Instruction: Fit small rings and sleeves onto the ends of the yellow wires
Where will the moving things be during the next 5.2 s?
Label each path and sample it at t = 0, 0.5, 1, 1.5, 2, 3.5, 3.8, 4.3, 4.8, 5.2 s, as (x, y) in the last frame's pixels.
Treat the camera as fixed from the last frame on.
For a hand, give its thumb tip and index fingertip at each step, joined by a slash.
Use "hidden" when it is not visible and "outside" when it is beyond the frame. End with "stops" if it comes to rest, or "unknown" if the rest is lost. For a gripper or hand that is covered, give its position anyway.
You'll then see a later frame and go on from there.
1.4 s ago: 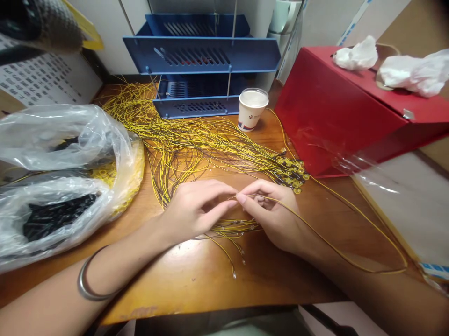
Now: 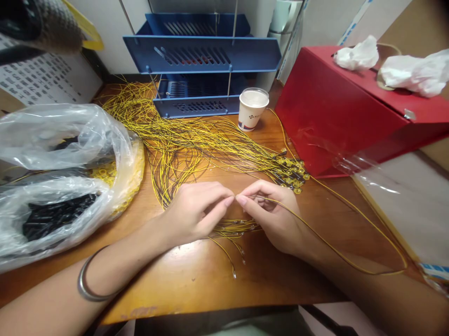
left hand: (230, 203)/(233, 207) (231, 204)/(233, 207) (230, 202)/(233, 204) (231, 201)/(233, 202) (230, 199)/(232, 201) (233, 199)/(242, 195) (230, 190)/(225, 193) (230, 188)/(219, 188) (229, 207)/(237, 209) (230, 208)/(233, 213)

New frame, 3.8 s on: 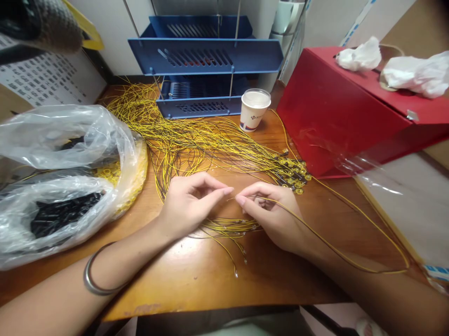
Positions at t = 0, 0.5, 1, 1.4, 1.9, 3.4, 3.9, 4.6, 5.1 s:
left hand: (232, 190)/(227, 192) (232, 188)/(222, 187) (232, 206)/(239, 209) (232, 207)/(235, 213) (233, 207)/(237, 212) (234, 205)/(234, 213) (236, 203)/(239, 195) (235, 200)/(236, 200) (235, 200)/(234, 201)
right hand: (237, 199)/(238, 207) (238, 198)/(239, 205) (237, 200)/(237, 209) (236, 200)/(237, 208) (237, 201)/(239, 208) (240, 201)/(243, 211) (244, 198)/(247, 206) stops

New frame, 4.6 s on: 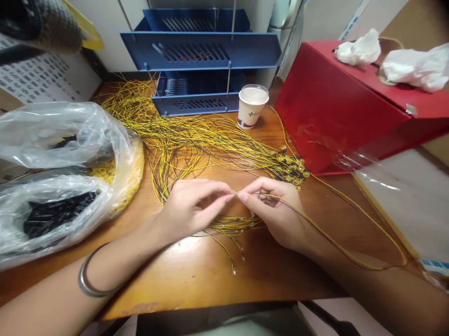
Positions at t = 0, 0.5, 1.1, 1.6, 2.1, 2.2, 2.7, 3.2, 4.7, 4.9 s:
left hand: (232, 198)/(233, 198) (232, 198)/(232, 199) (232, 199)/(232, 199) (232, 199)/(233, 200) (232, 199)/(233, 200) (231, 199)/(232, 200) (230, 196)/(233, 190) (230, 199)/(238, 198) (227, 200)/(234, 175) (229, 201)/(236, 179)

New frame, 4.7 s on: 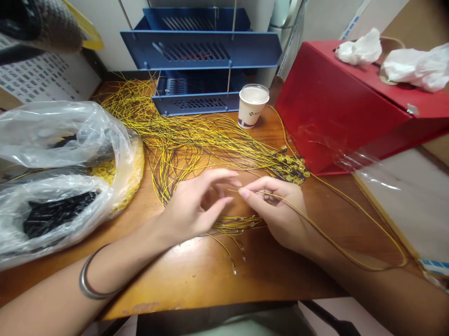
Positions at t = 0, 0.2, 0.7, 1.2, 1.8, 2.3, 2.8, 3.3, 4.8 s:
left hand: (228, 200)/(235, 175) (230, 201)/(237, 179) (228, 196)/(231, 191) (227, 201)/(234, 196) (222, 191)/(229, 182) (230, 198)/(232, 189) (224, 199)/(232, 197) (219, 189)/(226, 179) (222, 193)/(230, 183)
right hand: (242, 191)/(243, 199) (240, 192)/(240, 200) (239, 195)/(238, 203) (235, 200)/(237, 208) (237, 197)/(238, 205) (241, 193)/(242, 201) stops

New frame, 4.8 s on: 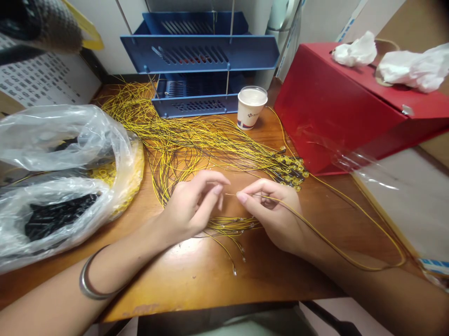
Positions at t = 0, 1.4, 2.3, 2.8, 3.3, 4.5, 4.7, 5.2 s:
left hand: (221, 194)/(229, 184) (230, 195)/(233, 196) (224, 186)/(219, 190) (230, 194)/(232, 186) (226, 191)/(228, 193) (225, 190)/(222, 186) (225, 190)/(223, 185) (221, 183)/(229, 172)

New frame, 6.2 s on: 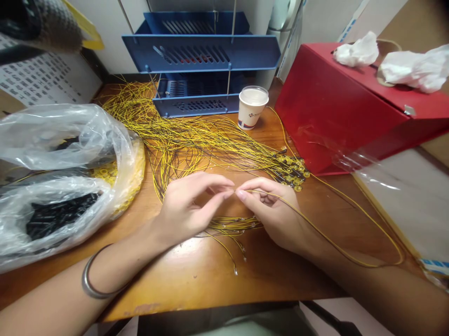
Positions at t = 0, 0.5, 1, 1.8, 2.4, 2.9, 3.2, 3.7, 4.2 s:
left hand: (228, 193)/(231, 187) (223, 191)/(231, 185) (229, 196)/(232, 189) (222, 191)/(231, 184) (228, 196)/(237, 187) (230, 197)/(236, 178) (228, 197)/(237, 186) stops

